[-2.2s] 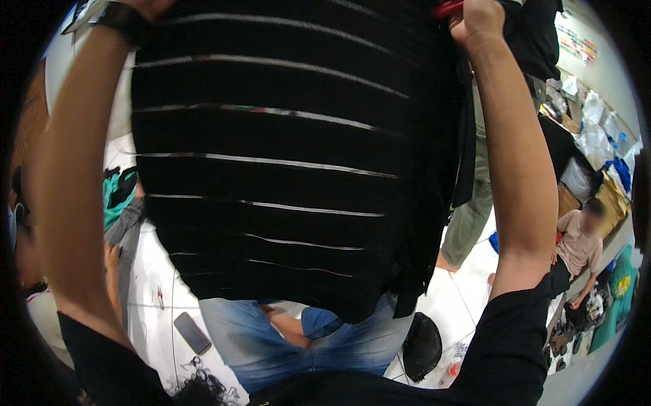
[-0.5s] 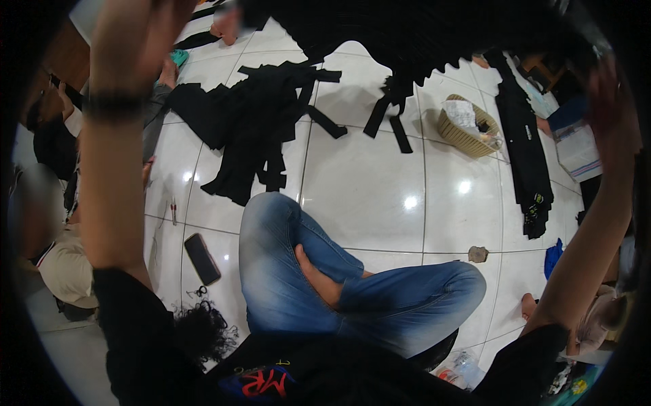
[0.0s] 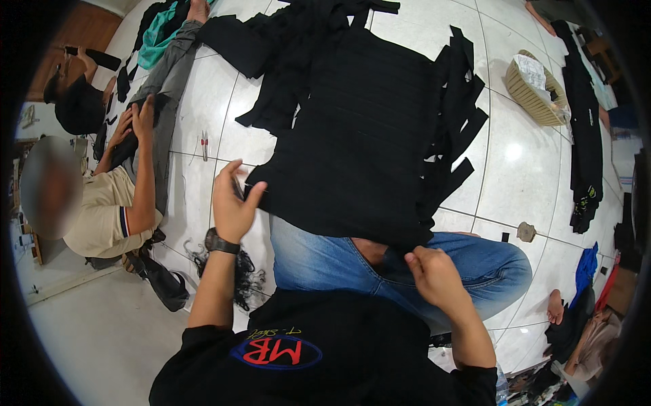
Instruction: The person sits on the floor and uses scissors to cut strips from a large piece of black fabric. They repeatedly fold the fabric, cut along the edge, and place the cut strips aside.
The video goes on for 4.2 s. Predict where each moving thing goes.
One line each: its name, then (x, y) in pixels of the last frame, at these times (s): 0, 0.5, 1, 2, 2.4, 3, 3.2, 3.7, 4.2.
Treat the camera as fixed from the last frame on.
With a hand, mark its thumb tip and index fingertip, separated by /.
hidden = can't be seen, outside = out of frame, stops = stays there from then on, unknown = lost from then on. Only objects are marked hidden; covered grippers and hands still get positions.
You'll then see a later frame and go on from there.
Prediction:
large black fabric panel: (361, 142) (365, 142) (374, 141) (373, 142) (375, 149) (383, 147) (379, 145) (377, 140) (382, 144)
left hand: (270, 188)/(254, 166) (358, 228)/(368, 213) (340, 216)/(348, 195) (296, 196)/(276, 188) (286, 194)/(267, 175) (336, 227)/(337, 193) (334, 223)/(329, 184) (290, 196)/(277, 203) (286, 197)/(273, 209)
right hand: (409, 255)/(418, 263) (424, 269)/(439, 276) (450, 266)/(462, 273) (493, 252)/(471, 251) (398, 271)/(409, 275) (487, 266)/(497, 273) (506, 258)/(513, 269) (438, 227)/(450, 226) (489, 243)/(501, 251)

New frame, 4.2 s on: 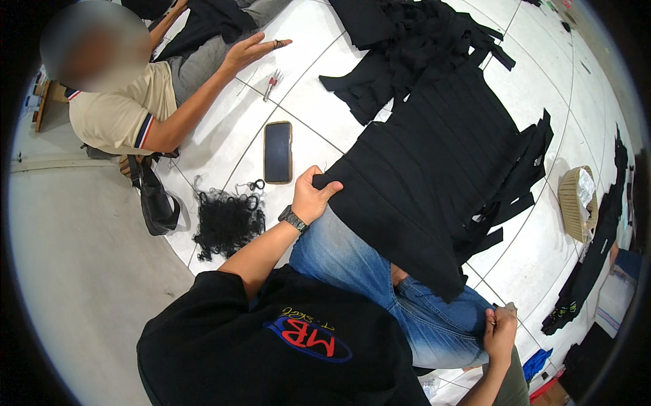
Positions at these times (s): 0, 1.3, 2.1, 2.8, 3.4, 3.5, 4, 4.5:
large black fabric panel: (432, 173) (425, 171) (422, 157) (419, 168) (419, 168) (419, 168) (439, 168) (487, 182)
red thread snips: hidden hidden (415, 302) (508, 290) (504, 299) stops
black fabric strip: hidden hidden (372, 232) (389, 237) (389, 237) (389, 237) (364, 231) (346, 235)
left hand: (344, 184)/(321, 187) (326, 176)/(317, 172) (311, 190)/(306, 191) (214, 225)/(216, 217) (210, 207)/(209, 206) (206, 197)/(204, 195) (336, 158)/(332, 153) (342, 215)/(344, 164)
right hand: (490, 310)/(495, 321) (552, 331)/(547, 340) (430, 274)/(405, 261) (507, 276)/(509, 275) (522, 252)/(521, 259) (521, 254)/(519, 260) (443, 274)/(455, 265) (409, 305)/(412, 293)

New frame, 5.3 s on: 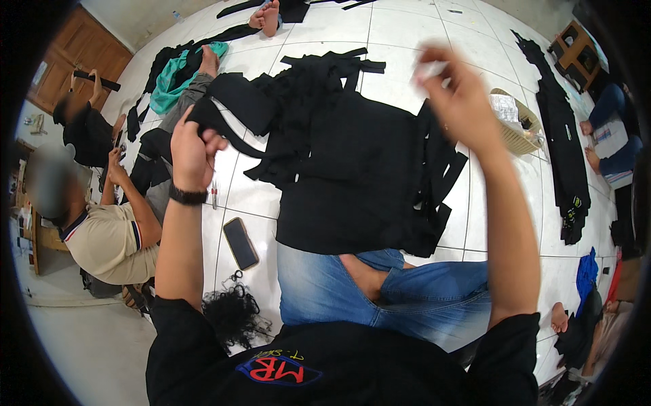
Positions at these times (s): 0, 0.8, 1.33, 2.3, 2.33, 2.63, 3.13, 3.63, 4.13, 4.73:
large black fabric panel: (356, 173) (359, 175) (362, 171) (358, 197) (357, 196) (358, 191) (357, 191) (356, 190) (355, 190) (361, 187)
black fabric strip: (217, 122) (309, 11) hidden hidden hidden hidden hidden hidden hidden hidden
left hand: (195, 121)/(206, 106) (264, 46)/(266, 36) (252, 189)/(255, 189) (407, 249)/(394, 244) (408, 247)/(394, 242) (407, 242)/(393, 237) (407, 239)/(396, 235) (407, 242)/(396, 238) (407, 241)/(396, 237) (382, 275)/(392, 246)
right hand: (416, 89)/(420, 75) (402, 247)/(406, 222) (426, 221)/(433, 211) (385, 290)/(387, 293) (382, 291)/(384, 294) (386, 268)/(391, 260) (394, 262)/(392, 260) (392, 262)/(391, 261) (394, 260)/(392, 261) (478, 259)/(475, 257)

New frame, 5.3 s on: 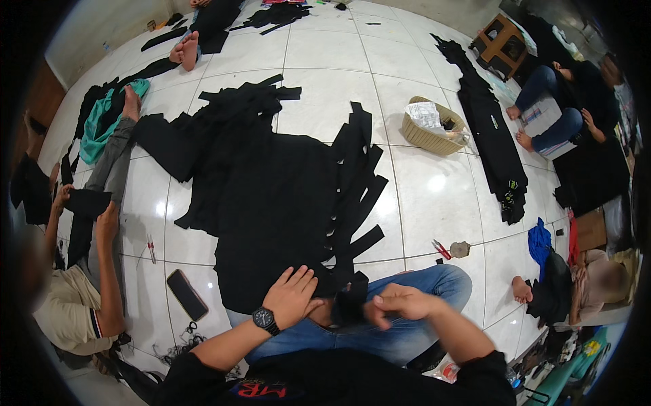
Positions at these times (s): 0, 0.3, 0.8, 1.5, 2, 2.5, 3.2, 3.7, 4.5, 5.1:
large black fabric panel: (285, 218) (287, 214) (287, 215) (286, 214) (288, 212) (287, 219) (303, 224) (290, 231) (284, 243) (279, 242)
left hand: (319, 299)/(315, 280) (309, 295)/(305, 282) (306, 295)/(301, 279) (297, 297)/(293, 281) (297, 298)/(290, 279) (298, 300)/(302, 286) (297, 308)/(293, 287) (299, 306)/(298, 290) (299, 307)/(293, 291) (289, 307)/(283, 286)
right hand: (374, 299)/(383, 328) (338, 290)/(353, 285) (313, 274)/(312, 263) (330, 282)/(345, 280) (325, 279)/(319, 270) (392, 302)/(398, 307) (383, 310)/(395, 325) (443, 263)/(454, 264) (459, 261)/(470, 263) (409, 282)/(421, 281)

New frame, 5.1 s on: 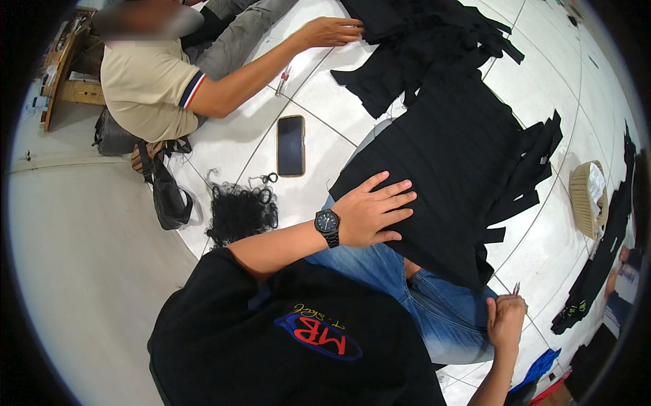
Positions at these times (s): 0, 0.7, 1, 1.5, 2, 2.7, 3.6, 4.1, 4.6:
large black fabric panel: (442, 173) (447, 165) (445, 171) (441, 168) (432, 174) (439, 171) (450, 165) (456, 156) (456, 156)
black fabric strip: hidden hidden hidden hidden hidden hidden (407, 234) (597, 133) outside
left hand: (397, 237)/(409, 213) (394, 231)/(405, 210) (399, 233)/(408, 212) (379, 194)/(352, 151) (360, 189)/(348, 184) (353, 186)/(339, 189) (354, 194)/(336, 202) unknown
right hand: (490, 302)/(497, 310) (489, 270)/(497, 269) (495, 303)/(501, 315) (496, 322)/(489, 341) (477, 286)/(485, 296) (498, 308)/(504, 321) (566, 369)/(561, 373) (549, 284)/(536, 290) (541, 289)/(525, 291)

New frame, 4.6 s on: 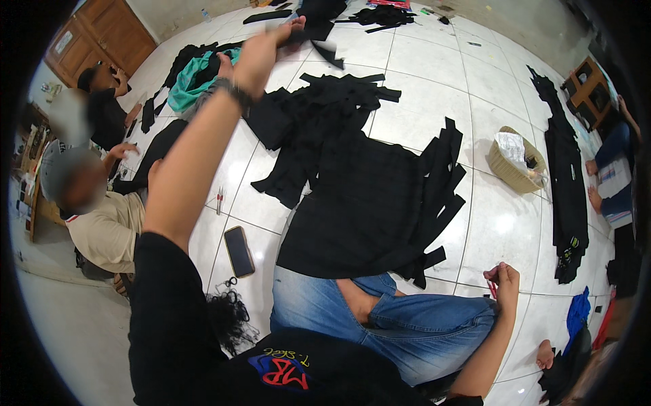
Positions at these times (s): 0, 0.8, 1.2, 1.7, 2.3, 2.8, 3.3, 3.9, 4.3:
large black fabric panel: (361, 208) (361, 208) (361, 208) (361, 208) (342, 213) (340, 224) (342, 223) (337, 216) (345, 215)
left hand: (280, 26)/(291, 36) (277, 257)/(275, 256) (205, 322)/(203, 315) (234, 272)/(228, 261) (227, 215)/(230, 219) (358, 272)/(365, 252) (376, 292)/(373, 281) (382, 252)/(375, 253) (383, 253)/(376, 254)
right hand: (502, 260)/(489, 273) (334, 259)/(307, 268) (421, 258)/(413, 256) (406, 275)/(412, 248) (406, 279)/(404, 265) (365, 306)/(371, 303) (376, 303)/(379, 301) (367, 287)/(369, 286) (371, 274)/(370, 272)

